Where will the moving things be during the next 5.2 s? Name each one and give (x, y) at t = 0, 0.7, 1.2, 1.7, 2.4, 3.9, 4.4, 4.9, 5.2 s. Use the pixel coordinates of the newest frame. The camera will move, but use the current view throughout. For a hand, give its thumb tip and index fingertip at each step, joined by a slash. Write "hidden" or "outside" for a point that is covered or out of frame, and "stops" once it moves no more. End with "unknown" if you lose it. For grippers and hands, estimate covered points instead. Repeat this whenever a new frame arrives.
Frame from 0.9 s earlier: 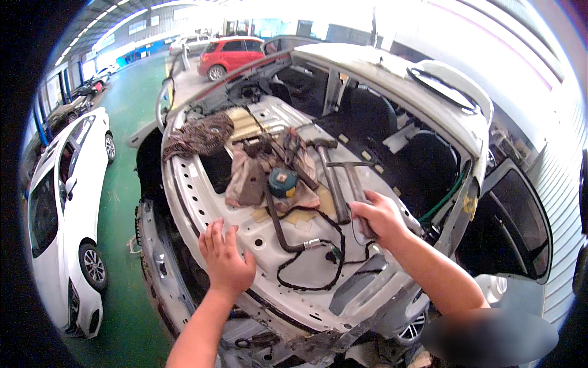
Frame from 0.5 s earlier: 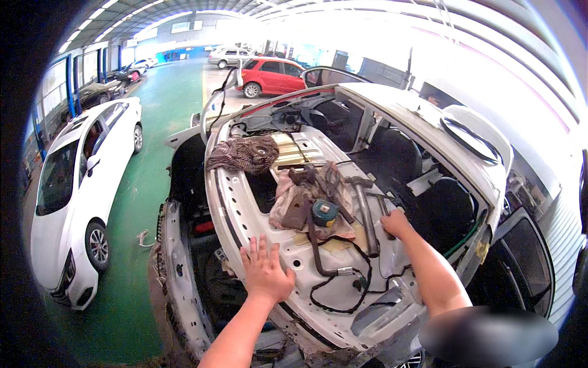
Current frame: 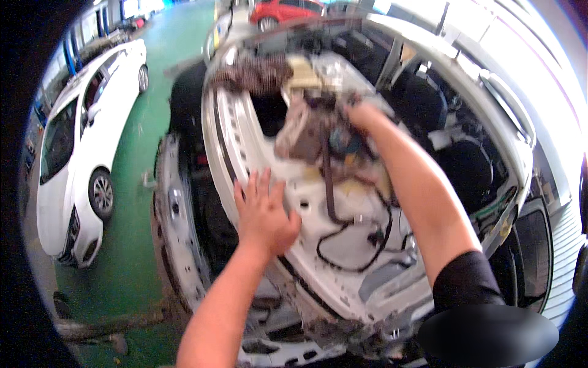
pliers with dark green handles: (345, 107) (463, 131) outside (377, 343) (359, 318) (390, 364) (378, 365) (391, 358) (435, 338)
left hand: (291, 211)/(279, 182) (281, 205)/(272, 180) (286, 200)/(273, 173) stops
right hand: (342, 106)/(356, 110) (471, 101)/(442, 95) (468, 291)/(444, 305) (394, 302)/(368, 277) (360, 297)/(352, 273) outside/(397, 361) outside outside/(399, 352) (472, 349)/(485, 297)

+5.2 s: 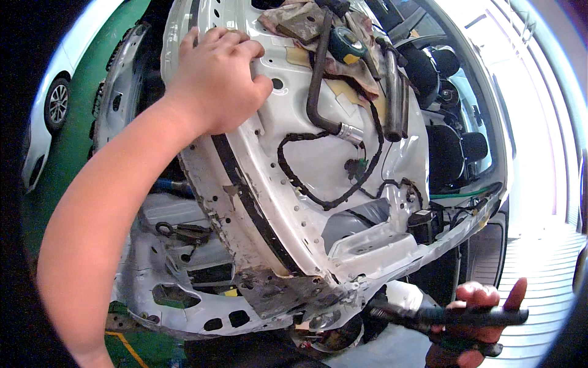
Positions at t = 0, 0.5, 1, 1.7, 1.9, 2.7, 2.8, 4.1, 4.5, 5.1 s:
pliers with dark green handles: (441, 322) (435, 301) (423, 313) (424, 321) (503, 328) (368, 86) stops
left hand: (254, 71)/(251, 44) (251, 70)/(247, 45) (253, 72)/(252, 45) (258, 84)/(256, 55) (253, 87)/(255, 56) (241, 82)/(239, 55) (249, 83)/(248, 56) (257, 81)/(256, 53) (258, 84)/(255, 50) (259, 85)/(260, 50)
right hand: (482, 341)/(497, 277) (458, 353)/(509, 243) (420, 342)/(430, 316) outside/(464, 353) (507, 349)/(536, 317) (400, 150)/(397, 100) unknown

